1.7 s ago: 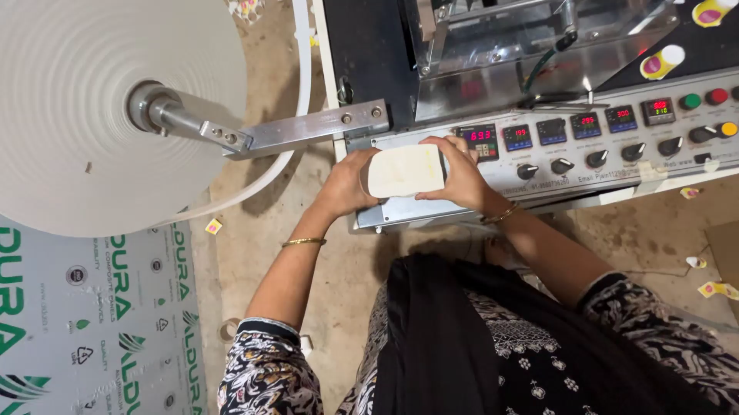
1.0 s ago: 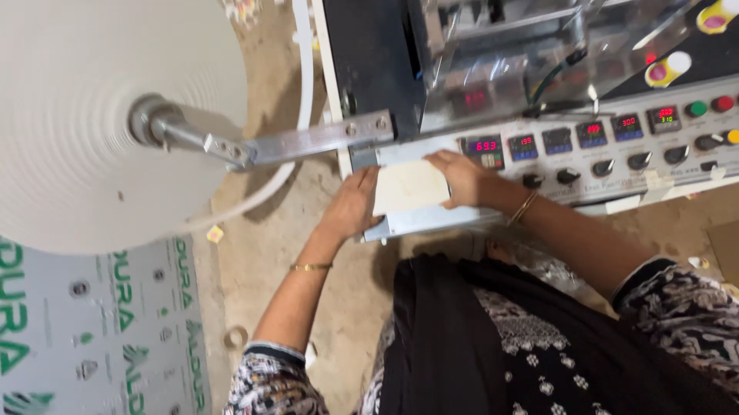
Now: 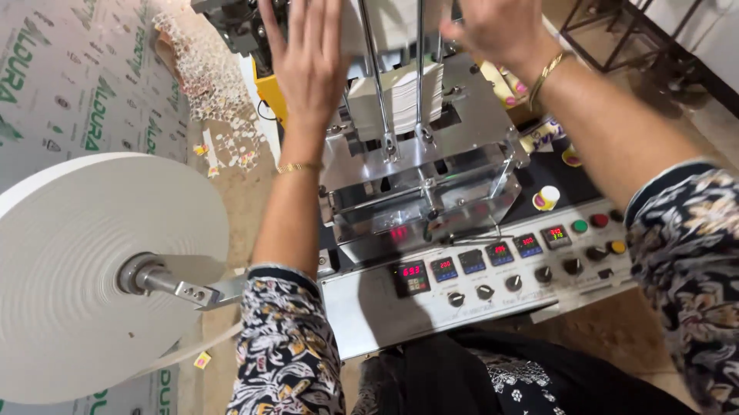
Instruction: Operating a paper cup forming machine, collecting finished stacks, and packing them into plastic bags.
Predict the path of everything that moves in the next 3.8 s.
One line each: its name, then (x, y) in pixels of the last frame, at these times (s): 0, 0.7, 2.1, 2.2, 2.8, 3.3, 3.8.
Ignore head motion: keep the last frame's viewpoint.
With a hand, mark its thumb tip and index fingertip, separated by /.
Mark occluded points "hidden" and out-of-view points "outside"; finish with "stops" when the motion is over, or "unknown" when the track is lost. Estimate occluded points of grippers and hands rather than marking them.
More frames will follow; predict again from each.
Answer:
stack of white paper cup blanks: (390, 23) (375, 33) stops
left hand: (329, 44)/outside (336, 110)/(311, 19) (304, 24)/(272, 16) (294, 62)/(255, 48) (697, 337)/(701, 333) outside outside
right hand: (436, 29)/(447, 11) (424, 60)/(419, 6) outside unknown

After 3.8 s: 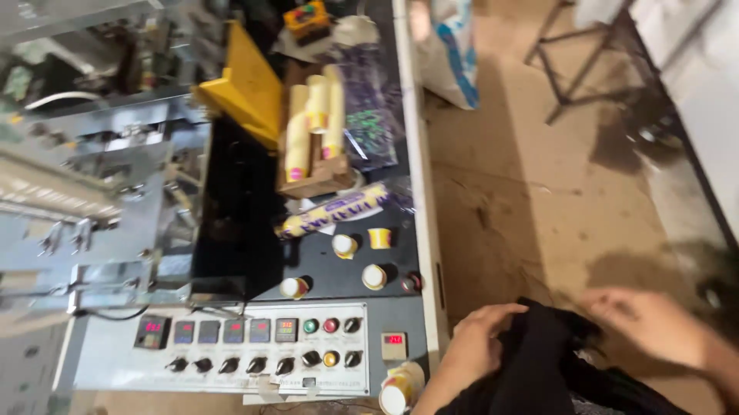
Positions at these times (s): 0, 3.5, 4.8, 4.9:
long stack of yellow paper cups: hidden outside (368, 118) (368, 118)
short stack of yellow paper cups: (316, 101) hidden (335, 135) (333, 136)
left hand: (497, 345)/(520, 309) (366, 29)/outside (342, 110)/(317, 95) (332, 112)/(318, 85)
right hand: (591, 311)/(591, 300) outside (342, 85)/(335, 85) (338, 87)/(331, 87)

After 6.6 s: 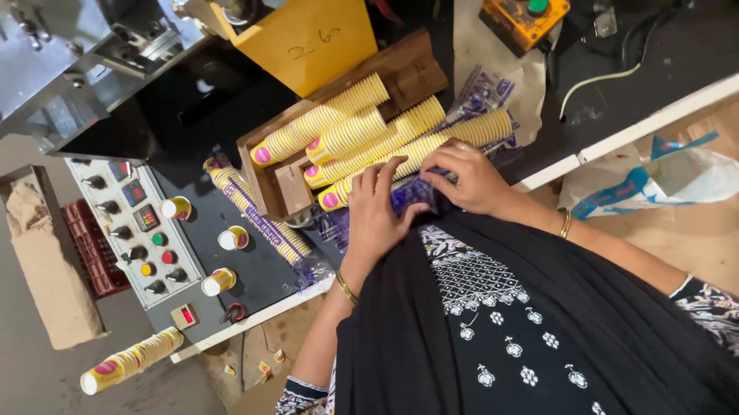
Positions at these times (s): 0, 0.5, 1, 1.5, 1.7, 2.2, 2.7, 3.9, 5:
clear plastic sleeve with purple print: (413, 196) (420, 233) (367, 204) (399, 211) (419, 200) (454, 202) (410, 224) (462, 299) (465, 178)
left hand: (428, 207)/(400, 161) (377, 211)/(373, 205) (273, 217)/(261, 203) (240, 251)/(229, 240) (253, 257)/(244, 245) (296, 267)/(297, 268) (269, 275)/(253, 286) (452, 284)/(456, 276) (284, 186)/(270, 169)
right hand: (424, 179)/(426, 172) (426, 180)/(422, 167) (466, 172)/(448, 167) (548, 169)/(532, 157) (589, 126)/(571, 118) (608, 79)/(605, 91) (589, 108)/(566, 133) (474, 275)/(475, 266) (428, 92)/(424, 99)

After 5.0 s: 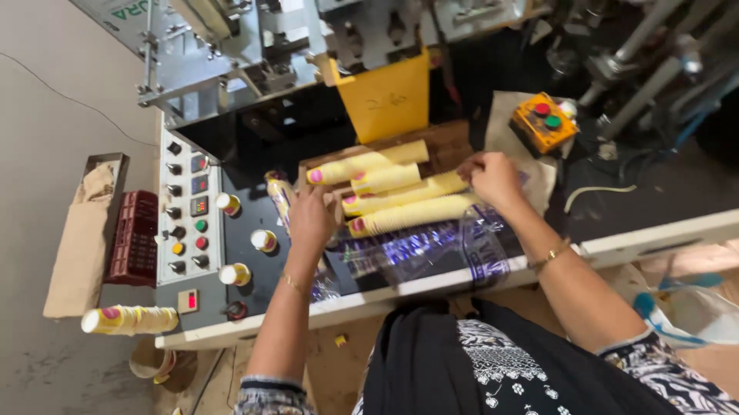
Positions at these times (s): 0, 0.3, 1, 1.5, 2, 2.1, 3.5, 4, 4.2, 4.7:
medium stack of yellow paper cups: (367, 163) (355, 158) (326, 103) (411, 235) outside outside outside outside outside outside
clear plastic sleeve with purple print: (484, 240) (472, 230) (443, 202) (526, 212) (553, 296) (553, 307) (480, 345) outside outside (493, 371)
left hand: (334, 204)/(329, 187) (326, 181)/(326, 164) (300, 158)/(303, 128) (389, 141)/(400, 117) (516, 272)/(523, 233) (505, 276)/(511, 236) (422, 363)/(423, 353) outside outside (466, 368)/(481, 343)
right hand: (467, 164)/(462, 170) (427, 160)/(426, 167) (444, 164)/(440, 164) (546, 171)/(526, 165) (539, 198)/(540, 196) (533, 214)/(533, 208) outside outside outside (540, 372)/(534, 354)

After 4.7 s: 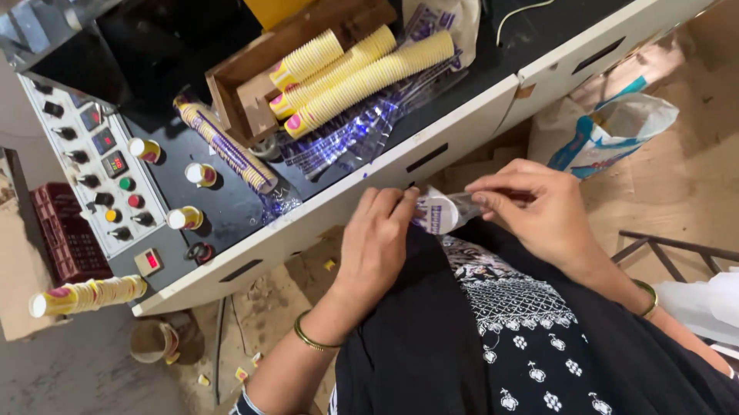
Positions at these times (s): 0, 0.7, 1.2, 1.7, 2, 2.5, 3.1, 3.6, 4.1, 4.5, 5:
medium stack of yellow paper cups: (436, 213) (408, 221) (434, 213) (424, 209) (418, 197) (418, 221) (396, 212) (367, 243) (326, 281) (331, 300) outside
clear plastic sleeve with purple print: (436, 213) (407, 217) (434, 211) (426, 211) (423, 199) (418, 218) (397, 210) (366, 241) (328, 279) (329, 299) outside
left hand: (411, 220)/(417, 190) (390, 202)/(406, 216) (431, 231)/(437, 223) (419, 209)/(424, 202) (408, 218)/(416, 210) (415, 222)/(412, 223) (393, 207)/(390, 203) (362, 245)/(360, 237) (307, 279)/(290, 265) (356, 307)/(324, 276) outside
right hand: (479, 198)/(471, 184) (448, 251)/(428, 249) (446, 220)/(434, 201) (433, 219)/(435, 206) (429, 211)/(431, 200) (425, 203)/(425, 200) (405, 217)/(411, 205) (374, 241)/(378, 234) (357, 282)/(361, 275) (350, 300)/(349, 301) (448, 144)/(440, 152)

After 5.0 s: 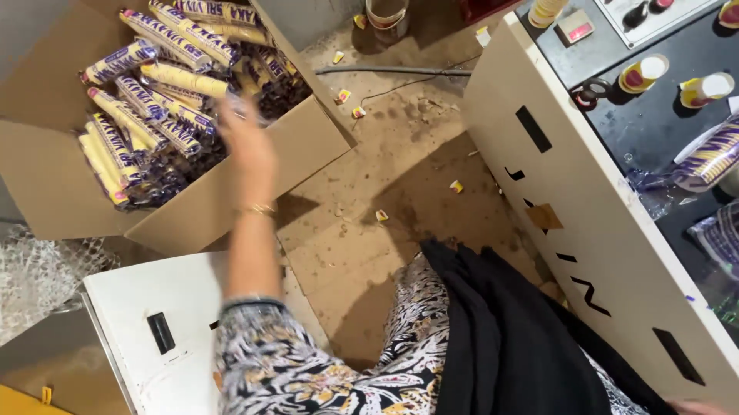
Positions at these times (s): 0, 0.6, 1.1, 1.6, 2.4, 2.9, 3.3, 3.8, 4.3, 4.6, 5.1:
left hand: (248, 103)/(223, 86) (608, 224)/(636, 207) outside outside outside outside outside outside outside outside outside
right hand: (715, 386)/(699, 373) outside outside outside outside outside outside outside outside outside outside

